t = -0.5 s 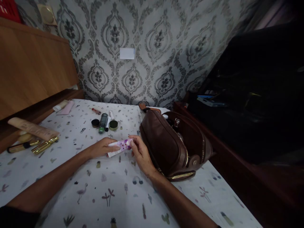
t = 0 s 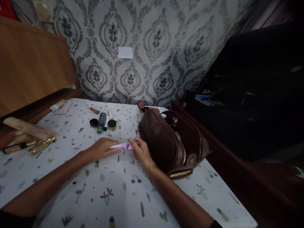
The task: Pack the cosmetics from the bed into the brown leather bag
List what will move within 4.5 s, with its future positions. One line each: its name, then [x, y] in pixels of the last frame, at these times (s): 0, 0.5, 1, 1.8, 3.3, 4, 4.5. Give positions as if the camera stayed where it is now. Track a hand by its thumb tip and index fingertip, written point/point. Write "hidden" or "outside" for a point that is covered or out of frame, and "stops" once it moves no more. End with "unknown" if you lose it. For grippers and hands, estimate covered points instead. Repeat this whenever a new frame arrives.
white and purple cosmetic tube: [122, 146] [119, 146] [129, 139] [182, 124] [190, 139] stops
left hand: [121, 149]/[112, 152] [121, 147]/[114, 151] [126, 140]/[122, 144] [165, 153]/[175, 139] [185, 187]/[204, 164] [184, 187]/[203, 162] [181, 187]/[204, 165]
right hand: [129, 138]/[133, 147] [130, 138]/[129, 143] [134, 136]/[135, 138] [204, 118]/[193, 124] [192, 138]/[191, 136] [193, 139]/[190, 128] [192, 137]/[191, 120]

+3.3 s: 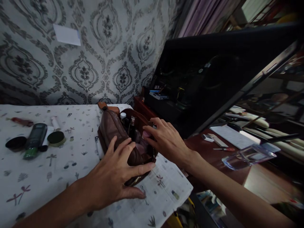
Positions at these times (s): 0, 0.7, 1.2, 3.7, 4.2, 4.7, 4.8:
left hand: [142, 195]/[156, 164] [141, 195]/[155, 162] [139, 196]/[155, 166] [119, 171]/[134, 164] [48, 151]/[51, 136] [15, 142]/[19, 135] [17, 143]/[19, 133]
right hand: [146, 135]/[146, 133] [148, 136]/[144, 125] [147, 134]/[144, 118] unknown

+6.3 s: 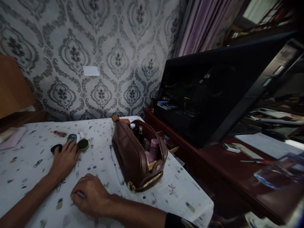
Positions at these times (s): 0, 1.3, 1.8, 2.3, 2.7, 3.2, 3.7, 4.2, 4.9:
long beige tube: outside outside outside outside outside outside [23, 157] stops
left hand: [77, 151]/[78, 146] [83, 153]/[88, 142] [88, 148]/[86, 140] [13, 149]/[8, 140] outside [8, 158]/outside outside/[2, 149] outside outside
right hand: [71, 197]/[69, 198] [75, 193]/[70, 201] [73, 192]/[70, 201] [71, 192]/[70, 201] stops

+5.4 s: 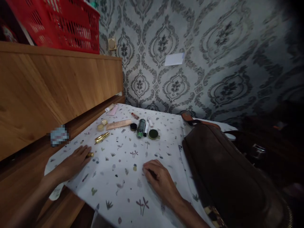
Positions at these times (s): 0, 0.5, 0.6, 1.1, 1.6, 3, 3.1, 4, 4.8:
concealer bottle with black and gold cap: [89, 155] [130, 143] [133, 140] [147, 164] [155, 160] [156, 153] [156, 154] [156, 154] [164, 163]
left hand: [89, 158]/[90, 148] [130, 145]/[133, 140] [133, 144]/[135, 136] [142, 172]/[144, 155] [152, 162]/[153, 160] [152, 148]/[149, 152] [152, 148]/[149, 152] [152, 151]/[150, 151] [156, 167]/[150, 163]
right hand: [145, 168]/[143, 174] [146, 169]/[143, 174] [146, 169]/[143, 174] [155, 161]/[151, 157] [159, 156]/[159, 166] [160, 155]/[159, 151] [161, 154]/[160, 151] [161, 152]/[161, 158] [172, 155]/[166, 159]

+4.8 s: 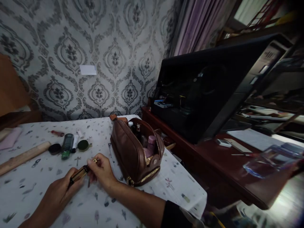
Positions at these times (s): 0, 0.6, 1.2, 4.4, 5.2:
concealer bottle with black and gold cap: [83, 171] [122, 147] [161, 145] hidden hidden
left hand: [83, 179]/[80, 179] [114, 159]/[116, 146] [138, 163]/[145, 149] [135, 166]/[140, 147] outside
right hand: [88, 159]/[92, 164] [127, 145]/[125, 144] [155, 145]/[157, 150] [148, 154]/[141, 158] unknown

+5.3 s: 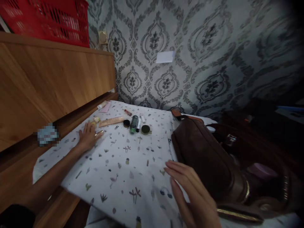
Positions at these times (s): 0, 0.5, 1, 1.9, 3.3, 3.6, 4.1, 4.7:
shiny gold mascara tube: [96, 134] [111, 152] [127, 156] [151, 156] [153, 154] [153, 154] [163, 152] outside
left hand: [103, 132]/[95, 125] [114, 158]/[112, 142] [122, 158]/[129, 155] [152, 160]/[152, 155] [151, 152]/[149, 158] [151, 153]/[152, 153] [158, 156]/[161, 148] [232, 178]/[253, 166]
right hand: [172, 181]/[162, 171] [141, 155]/[137, 158] [145, 157]/[140, 158] [161, 146]/[156, 157] [162, 147]/[157, 153] [162, 147]/[157, 154] [171, 153]/[167, 148] outside

